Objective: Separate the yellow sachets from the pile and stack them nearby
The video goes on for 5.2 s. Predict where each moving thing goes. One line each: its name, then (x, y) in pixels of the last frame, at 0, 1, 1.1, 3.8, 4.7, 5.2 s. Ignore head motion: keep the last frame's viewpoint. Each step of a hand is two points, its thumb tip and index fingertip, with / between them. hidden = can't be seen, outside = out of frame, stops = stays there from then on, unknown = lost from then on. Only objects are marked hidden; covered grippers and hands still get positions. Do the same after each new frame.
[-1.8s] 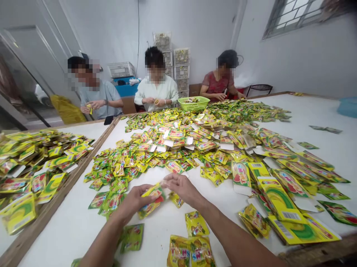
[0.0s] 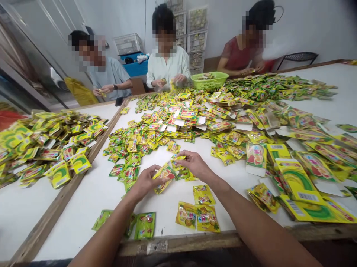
left hand: (168, 179)/(164, 173) (161, 173)/(158, 170) (164, 174)/(161, 169) (146, 167)/(135, 160) (144, 164)/(140, 162) (167, 172)/(165, 170)
right hand: (176, 161)/(176, 159) (181, 162)/(189, 161) (177, 160)/(184, 158) (210, 142)/(210, 141) (196, 156)/(196, 153) (181, 169)/(189, 171)

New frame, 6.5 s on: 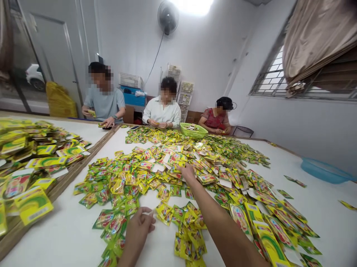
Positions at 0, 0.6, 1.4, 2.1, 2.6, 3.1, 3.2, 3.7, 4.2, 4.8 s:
small bunch of yellow and green sachets: (148, 214) (168, 222) (170, 209) (165, 223) hidden hidden hidden hidden hidden hidden
yellow watermelon-print carton: (177, 169) (155, 208) (157, 233) (155, 245) (152, 256) (26, 193) outside hidden hidden hidden
small bunch of green and yellow sachets: hidden hidden hidden hidden hidden hidden hidden (183, 207) (173, 219) (179, 207)
left hand: (154, 211)/(150, 213) (160, 214)/(158, 214) (162, 223)/(160, 225) (166, 233)/(164, 231) (163, 233)/(164, 237) (65, 186)/(34, 178) (95, 187)/(82, 183) (164, 213)/(158, 205) (171, 216)/(171, 219) (183, 208)/(178, 207)
right hand: (176, 165)/(177, 167) (167, 223)/(164, 218) (169, 212)/(175, 214) (168, 222)/(167, 218) (157, 239)/(158, 221) (178, 214)/(178, 200) (178, 216)/(177, 204) (182, 207)/(181, 204) (174, 219)/(173, 215) (181, 208)/(181, 210)

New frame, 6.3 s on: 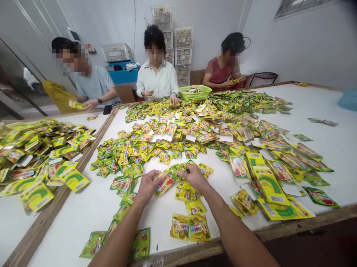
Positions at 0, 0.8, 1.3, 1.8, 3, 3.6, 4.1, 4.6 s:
small bunch of green and yellow sachets: (178, 171) (171, 173) hidden hidden hidden hidden hidden hidden
yellow watermelon-print carton: (165, 182) (160, 185) (157, 185) (96, 160) hidden hidden hidden hidden
small bunch of yellow and green sachets: hidden hidden hidden hidden (164, 181) (165, 176) (165, 175) (178, 168)
left hand: (167, 176)/(164, 178) (163, 176)/(163, 175) (161, 173)/(163, 175) (104, 160)/(102, 159) (147, 173)/(143, 166) (159, 177)/(153, 173) (166, 173)/(157, 177) (165, 137)/(160, 140)
right hand: (178, 173)/(184, 177) (172, 174)/(176, 173) (163, 182)/(164, 187) (175, 167)/(178, 159) (168, 177)/(168, 169) (170, 171)/(172, 170) (169, 169)/(170, 169) (177, 165)/(179, 169)

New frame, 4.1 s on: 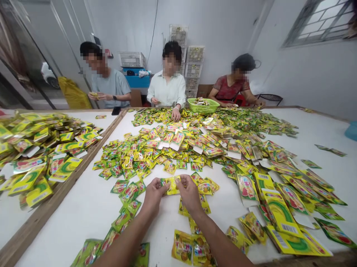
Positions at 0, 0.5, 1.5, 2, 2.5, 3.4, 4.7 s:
small bunch of yellow and green sachets: (171, 185) (184, 180) (184, 185) (194, 176) (183, 180) (173, 182) hidden
yellow watermelon-print carton: hidden (169, 139) (168, 194) (167, 177) (165, 182) (166, 201) hidden
left hand: (173, 184)/(163, 186) (174, 146)/(168, 148) (168, 189)/(166, 181) (166, 183)/(163, 186) (167, 186)/(163, 190) (171, 191)/(171, 189) unknown
right hand: (176, 180)/(176, 180) (184, 177)/(186, 181) (179, 185)/(178, 180) (190, 173)/(190, 172) (182, 180)/(181, 178) (174, 183)/(175, 183) (175, 195)/(172, 187)

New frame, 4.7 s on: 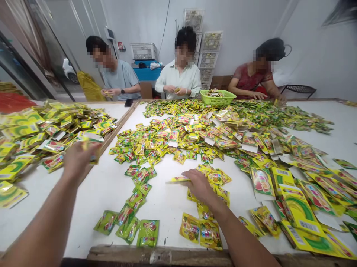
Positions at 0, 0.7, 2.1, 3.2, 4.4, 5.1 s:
yellow watermelon-print carton: (180, 179) (157, 174) (171, 179) (166, 177) stops
green sachet: hidden hidden hidden (187, 165) (178, 169) hidden
right hand: (185, 182)/(181, 175) (176, 163)/(174, 158) (179, 167)/(182, 167) (185, 164)/(183, 160) (176, 170)/(180, 170) (173, 167)/(171, 177)

